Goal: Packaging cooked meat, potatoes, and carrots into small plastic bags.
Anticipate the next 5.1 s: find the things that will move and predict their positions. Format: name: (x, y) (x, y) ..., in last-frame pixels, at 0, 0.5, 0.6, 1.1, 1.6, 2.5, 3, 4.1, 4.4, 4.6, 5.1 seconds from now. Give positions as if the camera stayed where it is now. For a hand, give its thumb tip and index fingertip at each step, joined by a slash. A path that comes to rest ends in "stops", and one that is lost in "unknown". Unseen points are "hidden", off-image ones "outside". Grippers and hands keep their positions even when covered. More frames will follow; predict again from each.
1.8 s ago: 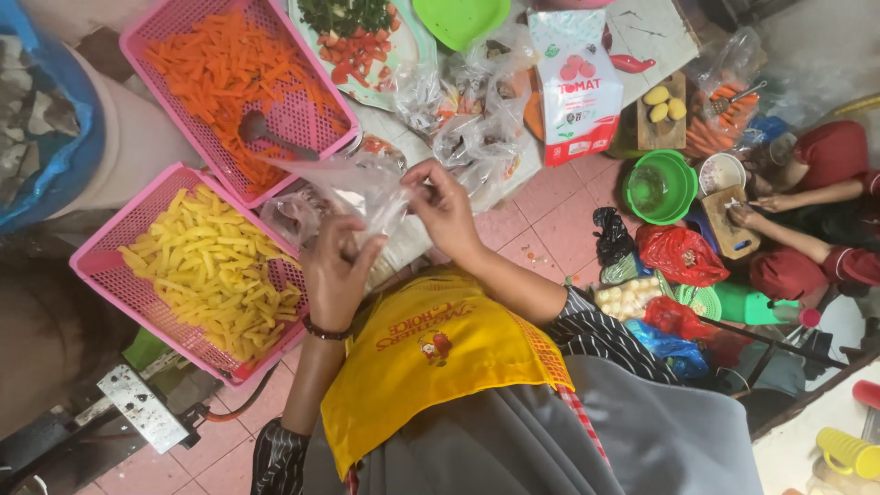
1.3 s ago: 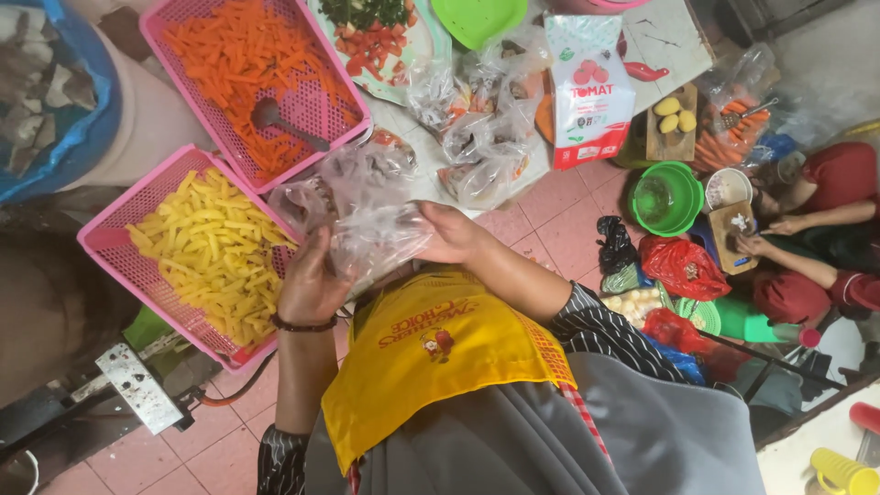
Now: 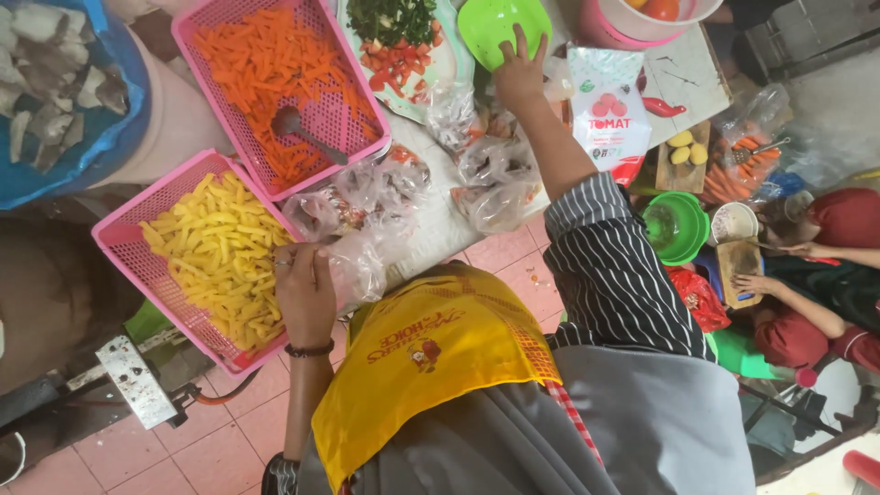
small clear plastic bag: (352, 271) (358, 266) (361, 268) (368, 268) (372, 272) (359, 264) (350, 266) (153, 412) (128, 392) (130, 386) (137, 375)
metal serving spoon: (301, 132) (301, 132) (301, 132) (301, 132) (301, 132) (301, 132) (301, 132) (334, 256) (313, 283) (308, 288) (317, 280)
light green square bowl: (505, 29) (485, 28) stops
left hand: (321, 254)/(319, 248) (325, 247)/(326, 244) (329, 249)/(329, 245) (336, 250)/(336, 244) (341, 251)/(343, 247) (324, 250)/(324, 247) (335, 258)/(327, 241) (134, 444)/(108, 429) (112, 427)/(85, 406) (111, 422)/(87, 396) (122, 406)/(89, 376)
right hand: (501, 79)/(504, 73) (514, 89)/(523, 44) (528, 96)/(535, 50) (538, 121)/(564, 122) (502, 125)/(503, 101) (498, 198)/(490, 182) (362, 253)/(365, 240) (350, 269)/(333, 258) (311, 299)/(306, 296) (328, 301)/(322, 298) (334, 294)/(330, 293)

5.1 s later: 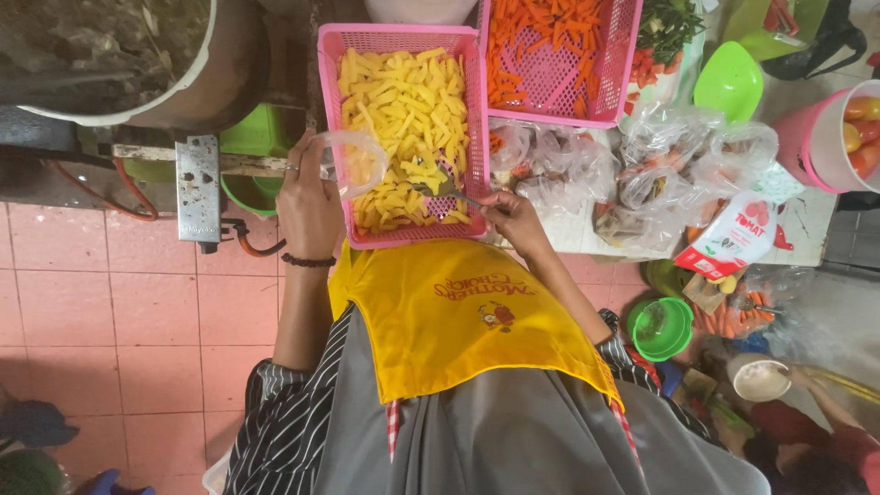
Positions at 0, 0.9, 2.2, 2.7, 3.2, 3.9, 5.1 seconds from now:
small clear plastic bag: (349, 165) (354, 162) (409, 157) (409, 161) (394, 149) (389, 124) (409, 171)
metal serving spoon: (447, 188) (448, 169) (452, 153) (450, 147) (440, 143) (453, 104) (513, 74)
left hand: (317, 182)/(319, 137) (325, 175)/(325, 136) (384, 172)/(385, 127) (395, 169)/(386, 128) (438, 164)/(385, 120) (376, 136)/(365, 94) (378, 179)/(378, 136)
right hand: (484, 211)/(479, 208) (492, 194)/(486, 189) (508, 189)/(497, 176) (509, 186)/(500, 177) (498, 188)/(486, 178) (513, 153)/(501, 140) (547, 77)/(547, 80)

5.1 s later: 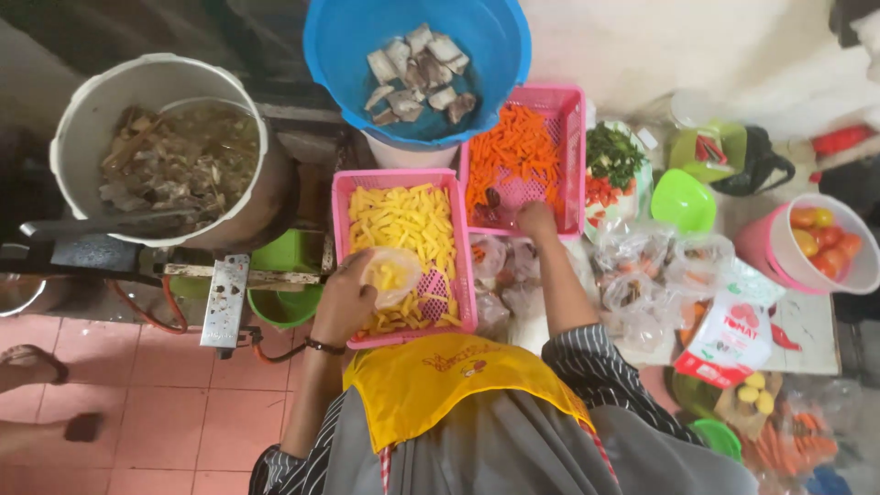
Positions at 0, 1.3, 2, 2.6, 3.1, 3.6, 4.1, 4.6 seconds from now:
small clear plastic bag: (390, 276) (403, 268) (411, 267) (419, 272) (427, 274) stops
metal serving spoon: (496, 208) (519, 202) (504, 199) (502, 191) (484, 186) (509, 188) (505, 192) (448, 272)
left hand: (364, 282)/(366, 248) (383, 267)/(389, 245) (391, 269)/(398, 241) (398, 277)/(409, 250) (411, 280)/(418, 253) (419, 278)/(425, 253) (416, 273)/(419, 247) (432, 281)/(421, 246)
right hand: (518, 210)/(519, 212) (534, 230)/(530, 225) (517, 209)/(520, 216) (517, 214)/(515, 214) (497, 186)/(497, 190) (524, 207)/(521, 208) (528, 219)/(525, 217) (482, 281)/(479, 278)

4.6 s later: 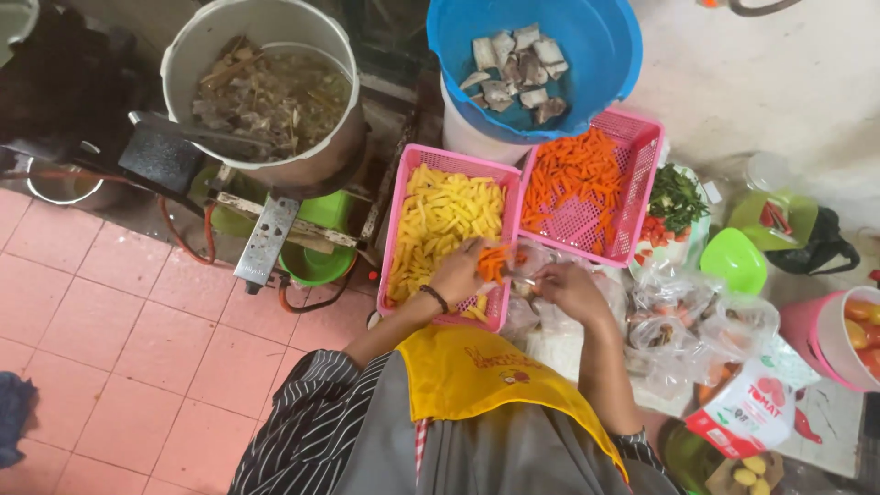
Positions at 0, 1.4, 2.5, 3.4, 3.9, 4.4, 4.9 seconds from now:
small clear plastic bag: (488, 267) (474, 244) (478, 254) (481, 238) (444, 244) (340, 290) (285, 324)
metal serving spoon: (506, 271) (658, 242) (687, 258) (567, 235) (573, 223) (602, 214) (602, 214)
metal tongs: (201, 135) (201, 135) (201, 135) (201, 135) (201, 135) (201, 135) (300, 188)
left hand: (489, 277)/(484, 240) (455, 243)/(470, 224) (453, 259)/(470, 233) (460, 253)/(471, 217) (412, 271)/(427, 228) (328, 321)/(317, 279) (283, 357)/(258, 317)
right hand: (538, 287)/(535, 284) (664, 284)/(669, 274) (695, 282)/(692, 277) (608, 281)/(599, 264) (595, 252)/(595, 242) (378, 222)/(364, 204) (299, 168)/(317, 194)

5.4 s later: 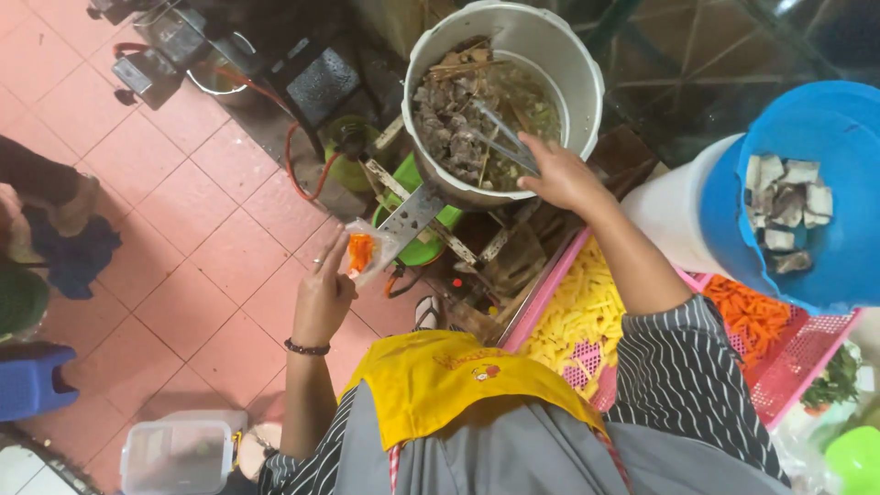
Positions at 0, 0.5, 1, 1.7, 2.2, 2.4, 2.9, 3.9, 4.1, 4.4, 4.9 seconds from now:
small clear plastic bag: (366, 253) (352, 257) (369, 250) (388, 195) (391, 214) (375, 209) (362, 191) (353, 237) (352, 243) (359, 244) (350, 252)
metal tongs: (506, 140) (480, 133) (461, 139) (457, 167) (498, 160) (533, 89) (514, 63) (513, 96) (524, 99) (500, 99) (536, 97)
left hand: (344, 278)/(346, 235) (327, 284)/(330, 242) (346, 276)/(349, 232) (374, 214)/(369, 169) (377, 228)/(374, 180) (367, 222)/(363, 176) (354, 198)/(344, 159) (342, 252)/(330, 211) (341, 259)/(328, 215) (348, 261)/(334, 215) (339, 269)/(325, 225)
right hand: (528, 180)/(524, 131) (504, 154)/(496, 131) (484, 164)/(474, 139) (508, 180)/(490, 161) (524, 194)/(515, 170) (550, 116)/(553, 105) (517, 77)/(514, 84) (531, 117)/(533, 105) (546, 123)/(547, 109) (514, 126)/(513, 108) (562, 122)/(563, 107)

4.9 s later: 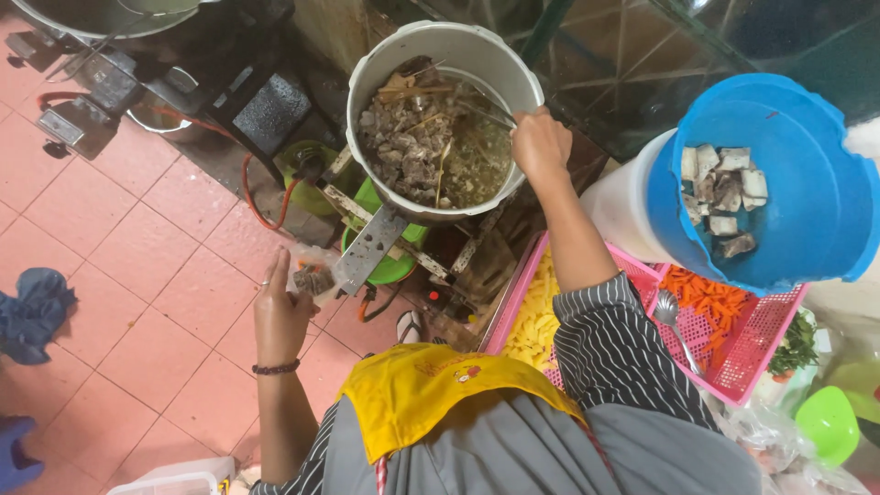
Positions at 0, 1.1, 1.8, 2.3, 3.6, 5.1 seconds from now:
small clear plastic bag: (314, 275) (314, 280) (328, 261) (361, 204) (396, 227) (608, 436)
metal tongs: (488, 110) (491, 122) (494, 122) (419, 199) (398, 134) hidden
left hand: (304, 294)/(286, 250) (306, 299)/(287, 254) (317, 275)/(306, 231) (346, 223)/(343, 178) (358, 249)/(397, 206) (582, 404)/(620, 396)
right hand: (516, 133)/(516, 118) (523, 127)/(521, 129) (527, 139)/(534, 134) (463, 206)/(467, 193) (426, 233)/(432, 219) outside

